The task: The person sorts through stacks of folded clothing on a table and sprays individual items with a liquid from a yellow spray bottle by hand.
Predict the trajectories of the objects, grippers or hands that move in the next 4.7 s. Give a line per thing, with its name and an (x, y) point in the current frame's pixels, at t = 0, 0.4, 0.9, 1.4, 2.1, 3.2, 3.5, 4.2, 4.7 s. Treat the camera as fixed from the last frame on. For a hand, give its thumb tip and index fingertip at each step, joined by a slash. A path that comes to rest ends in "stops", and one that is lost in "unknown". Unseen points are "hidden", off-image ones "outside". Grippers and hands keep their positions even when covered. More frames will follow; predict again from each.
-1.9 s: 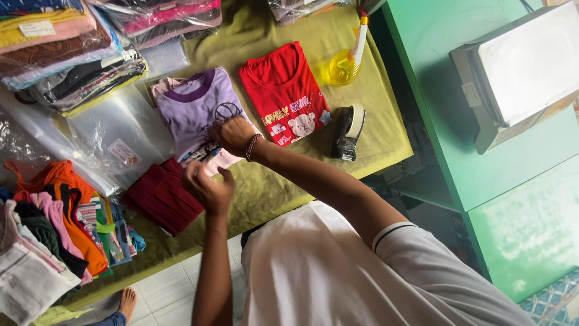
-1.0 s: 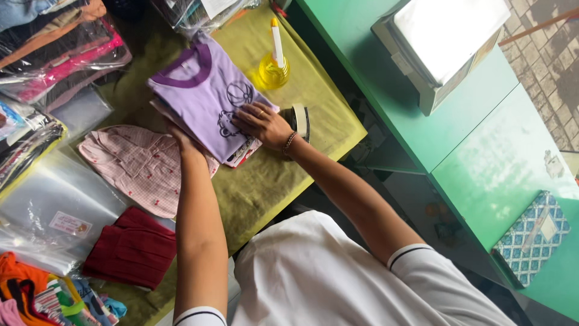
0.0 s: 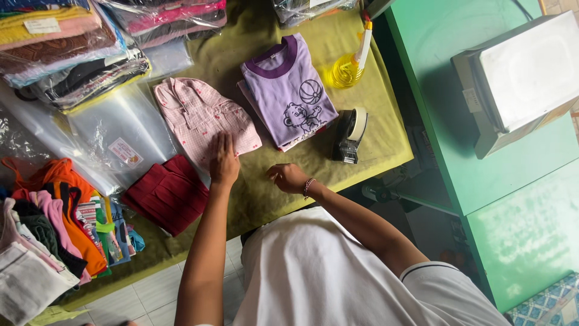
pink patterned garment: (204, 118) (241, 174) (246, 182) stops
left hand: (236, 152)/(230, 132) (265, 206)/(265, 185) (273, 216)/(269, 193) (276, 214)/(270, 191) (277, 213)/(270, 189) (258, 201)/(249, 188) (230, 187)/(214, 174) (211, 158)/(203, 147) (229, 175)/(224, 167)
right hand: (277, 176)/(268, 177) (273, 147)/(260, 158) (247, 154)/(249, 141) (240, 170)/(232, 148) (231, 168)/(229, 159) (268, 178)/(268, 162) (269, 170)/(275, 152) (241, 174)/(240, 169) (251, 142)/(245, 135)

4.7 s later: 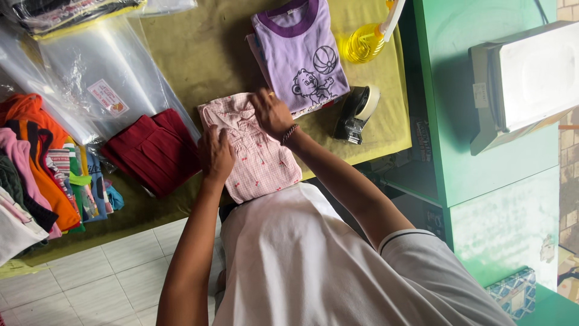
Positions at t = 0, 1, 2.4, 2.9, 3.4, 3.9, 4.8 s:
pink patterned garment: (250, 147) (247, 144) (231, 117) (253, 156) (252, 155) (254, 158) (254, 160)
left hand: (228, 141)/(225, 131) (231, 158)/(211, 151) (201, 105)/(201, 111) (234, 169)/(235, 172) (235, 164)/(232, 163) (235, 165)/(228, 165) (235, 171)/(216, 165)
right hand: (256, 108)/(250, 98) (267, 136)/(281, 127) (257, 106)/(259, 111) (279, 162)/(280, 158) (278, 148)/(280, 158) (279, 152)/(286, 154) (281, 156)/(290, 144)

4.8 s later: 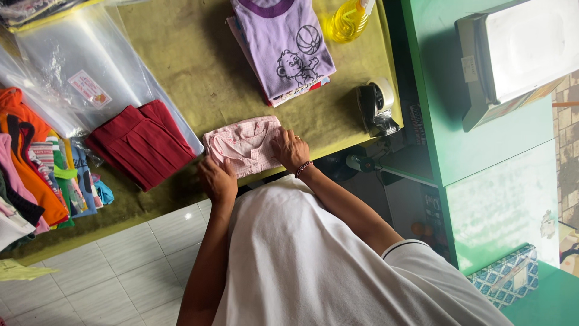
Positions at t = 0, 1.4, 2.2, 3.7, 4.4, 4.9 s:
pink patterned garment: (244, 147) (293, 49) (304, 47) stops
maroon pleated skirt: (141, 144) (141, 144) (142, 141) (153, 137) (264, 76) (277, 10)
left hand: (226, 160)/(207, 154) (270, 71)/(254, 61) (149, 167)/(132, 178) (166, 152)/(151, 153) (246, 81)/(252, 59) (262, 23)/(234, 16)
right hand: (271, 143)/(280, 130) (314, 43)/(327, 32) (253, 142)/(246, 125) (231, 148)/(228, 139) (285, 69)/(273, 60) (307, 1)/outside

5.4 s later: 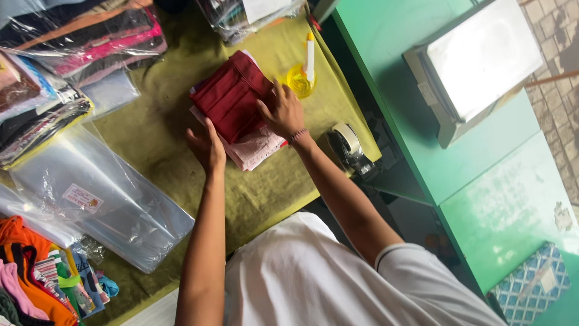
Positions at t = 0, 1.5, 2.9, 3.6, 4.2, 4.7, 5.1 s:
white and beige folded clothes: outside outside outside outside outside outside (129, 233)
folded clothes stack with dark green top: (6, 302) (6, 302) (6, 302) (6, 302) outside outside (77, 212)
left hand: (208, 120)/(189, 130) (122, 275)/(126, 274) outside outside outside outside (41, 229)/(70, 198)
right hand: (256, 102)/(273, 78) (248, 198)/(249, 198) outside outside outside outside (157, 274)/(136, 271)

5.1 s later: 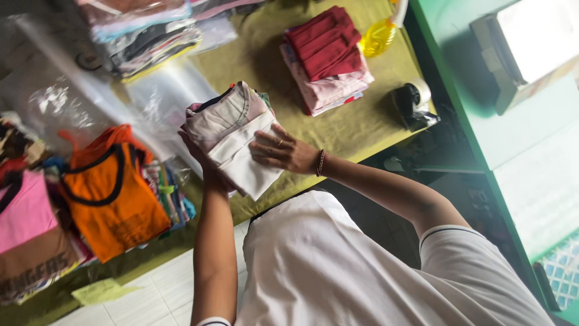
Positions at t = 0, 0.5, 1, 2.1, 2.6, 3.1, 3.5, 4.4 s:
white and beige folded clothes: (233, 139) (266, 117) (282, 107) (277, 110) (277, 110) (261, 113) (274, 104) (267, 108)
folded clothes stack with dark green top: (204, 105) (248, 81) (256, 77) stops
yellow spray bottle: (380, 34) (380, 34) (380, 34) (337, 159) (352, 155) (351, 127) (346, 131) (357, 139)
left hand: (170, 120)/(189, 102) (222, 92)/(224, 93) (284, 141)/(269, 131) (327, 177)/(330, 172) (307, 142)/(297, 115) (252, 140)/(247, 133) (295, 131)/(287, 114) (284, 129)/(278, 130)
right hand: (268, 164)/(252, 159) (291, 135)/(278, 130) (378, 41)/(416, 18) (329, 151)/(325, 146) (350, 142)/(344, 131) (341, 115)/(332, 107) (337, 118)/(330, 110) (350, 125)/(343, 120)

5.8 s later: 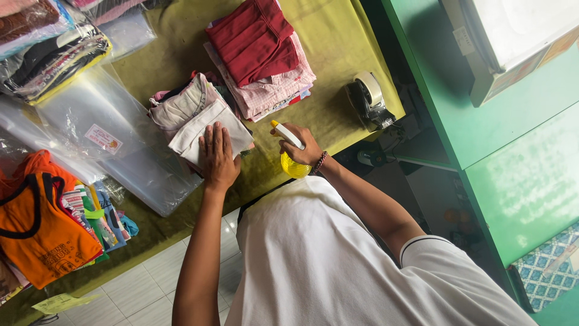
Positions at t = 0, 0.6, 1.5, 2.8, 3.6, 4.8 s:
white and beige folded clothes: (201, 121) (171, 129) (199, 121) (109, 152) (139, 170) (139, 170)
small white tank top: hidden (209, 131) (209, 131) (209, 131) (205, 126) (231, 76)
yellow spray bottle: (293, 156) (281, 166) (294, 122) (294, 115) stops
left hand: (237, 155)/(225, 128) (165, 141)/(160, 130) (235, 153)/(220, 131) (140, 182)/(133, 162) (194, 196)/(188, 182) (211, 53)/(216, 46)
right hand: (279, 143)/(276, 137) (262, 159)/(253, 149) (288, 116)/(287, 98) (273, 175)/(267, 168) (214, 156)/(209, 152) (247, 115)/(245, 111)

